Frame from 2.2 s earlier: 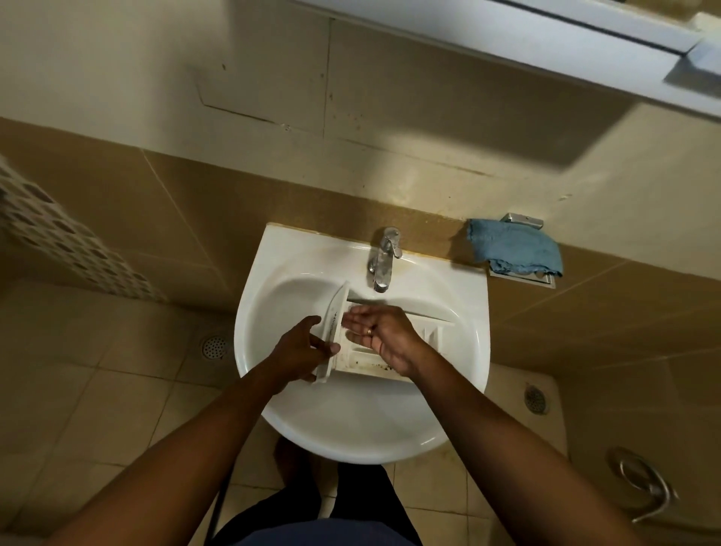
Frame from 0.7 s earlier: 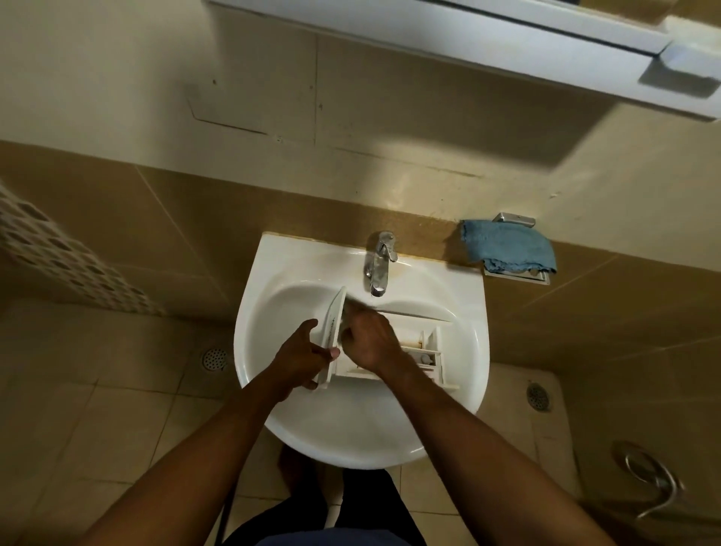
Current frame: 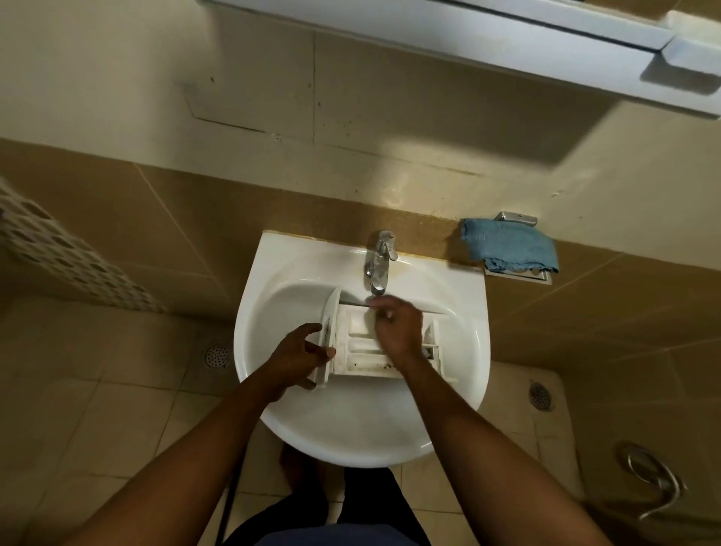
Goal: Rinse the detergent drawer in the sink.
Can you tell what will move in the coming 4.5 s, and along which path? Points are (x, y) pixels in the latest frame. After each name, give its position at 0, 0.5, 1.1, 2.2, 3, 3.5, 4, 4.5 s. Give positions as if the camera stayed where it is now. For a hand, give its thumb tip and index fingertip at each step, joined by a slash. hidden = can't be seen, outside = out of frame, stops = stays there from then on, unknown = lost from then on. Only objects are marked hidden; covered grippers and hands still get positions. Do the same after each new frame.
left hand: (335, 353)/(321, 326) (332, 352)/(317, 324) (332, 349)/(315, 323) (338, 349)/(312, 319) (338, 349)/(312, 318) (339, 349)/(311, 318) (338, 349)/(309, 318) (333, 351)/(313, 322)
right hand: (379, 317)/(367, 303) (380, 297)/(359, 284) (348, 326)/(337, 315) (363, 353)/(360, 329) (367, 338)/(357, 332) (345, 340)/(339, 306) (343, 342)/(338, 310) (384, 299)/(369, 286)

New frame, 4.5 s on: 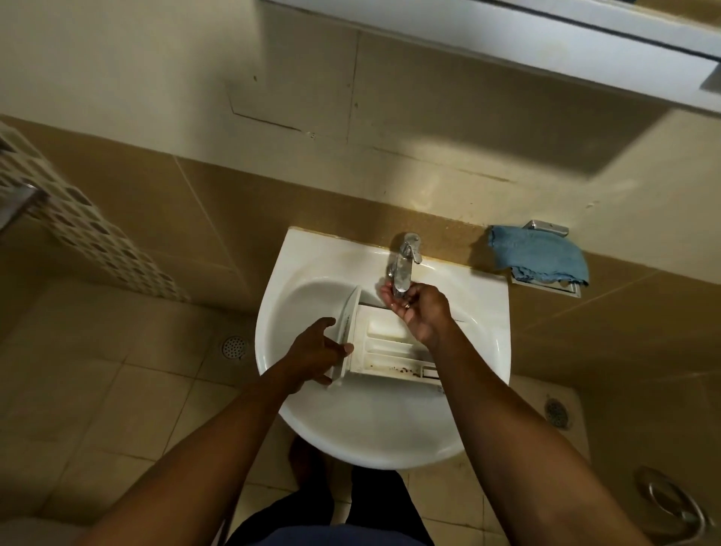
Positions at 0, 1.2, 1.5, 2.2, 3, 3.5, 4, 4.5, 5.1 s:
right hand: (406, 302)/(391, 288) (379, 402)/(353, 374) (372, 416)/(354, 370) (363, 411)/(350, 371) (365, 399)/(351, 370) (358, 355)/(369, 365) (383, 358)/(388, 364) (358, 355)/(369, 350) (393, 306)/(383, 291)

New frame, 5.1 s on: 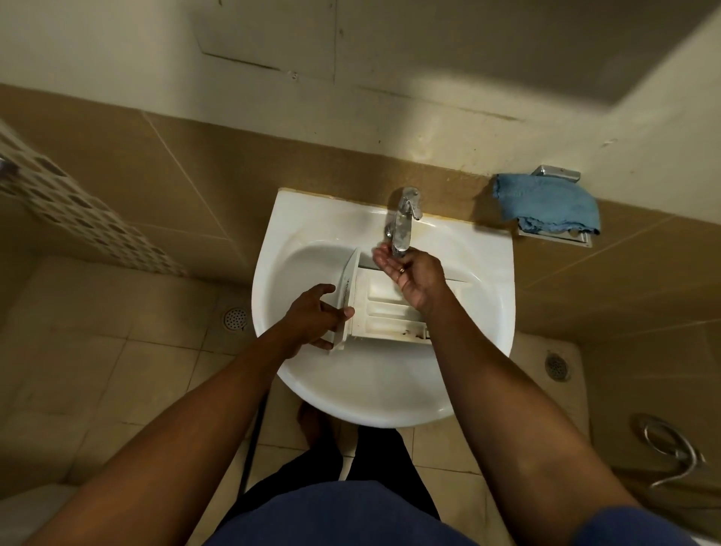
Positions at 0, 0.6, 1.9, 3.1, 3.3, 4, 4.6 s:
right hand: (393, 267)/(382, 252) (394, 262)/(369, 265) (377, 354)/(366, 336) (374, 352)/(359, 320) (374, 386)/(359, 340) (401, 353)/(399, 353) (395, 258)/(390, 252)

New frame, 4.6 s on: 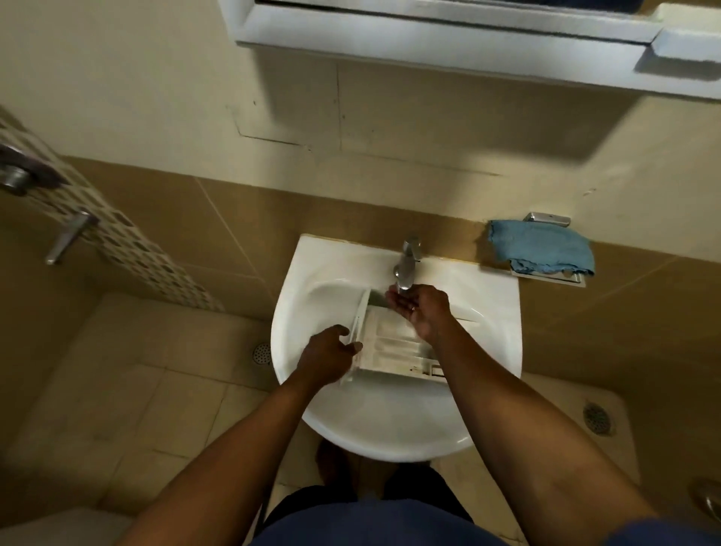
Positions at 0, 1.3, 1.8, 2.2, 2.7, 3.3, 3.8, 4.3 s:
left hand: (360, 342)/(346, 331) (361, 343)/(355, 326) (356, 351)/(352, 325) (361, 346)/(343, 322) (364, 327)/(352, 320) (361, 333)/(355, 327) (361, 333)/(352, 322) (361, 332)/(350, 314)
right hand: (400, 296)/(396, 291) (379, 321)/(366, 304) (382, 350)/(383, 310) (380, 340)/(391, 308) (423, 306)/(410, 303) (384, 326)/(371, 314) (376, 384)/(361, 350) (369, 415)/(360, 362)

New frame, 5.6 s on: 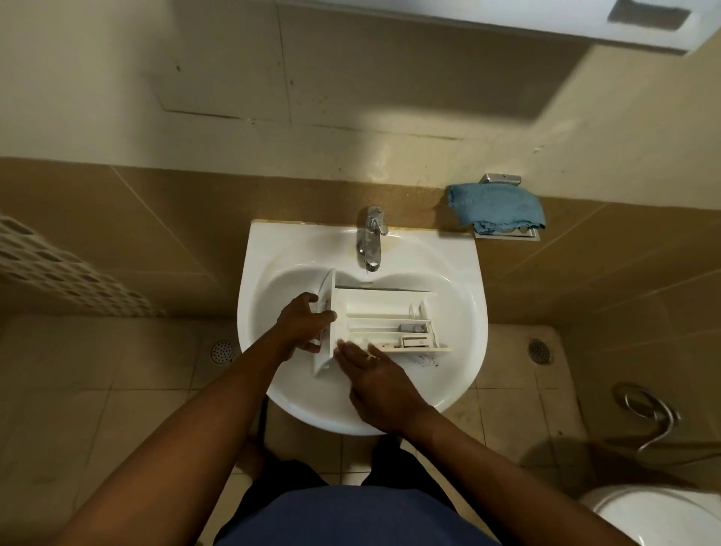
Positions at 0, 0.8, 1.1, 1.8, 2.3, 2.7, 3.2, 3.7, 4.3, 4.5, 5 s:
right hand: (358, 388)/(341, 349) (378, 265)/(360, 256) (375, 269)/(355, 262) (351, 325)/(339, 294) (359, 338)/(333, 304) (362, 326)/(350, 301) (385, 301)/(371, 296) (378, 273)/(357, 265) (357, 363)/(352, 320) (339, 365)/(336, 313) (351, 359)/(345, 319)

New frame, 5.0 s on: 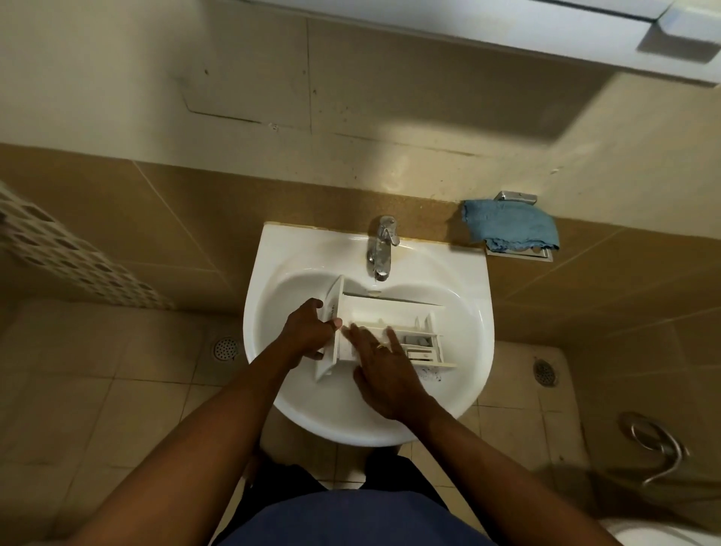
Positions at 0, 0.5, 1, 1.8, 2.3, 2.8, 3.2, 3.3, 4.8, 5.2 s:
right hand: (355, 367)/(351, 327) (361, 362)/(355, 331) (389, 280)/(383, 267) (352, 368)/(338, 341) (358, 384)/(340, 346) (363, 391)/(345, 353) (352, 346)/(361, 354) (342, 346)/(357, 355) (357, 336)/(367, 340) (371, 285)/(366, 287)

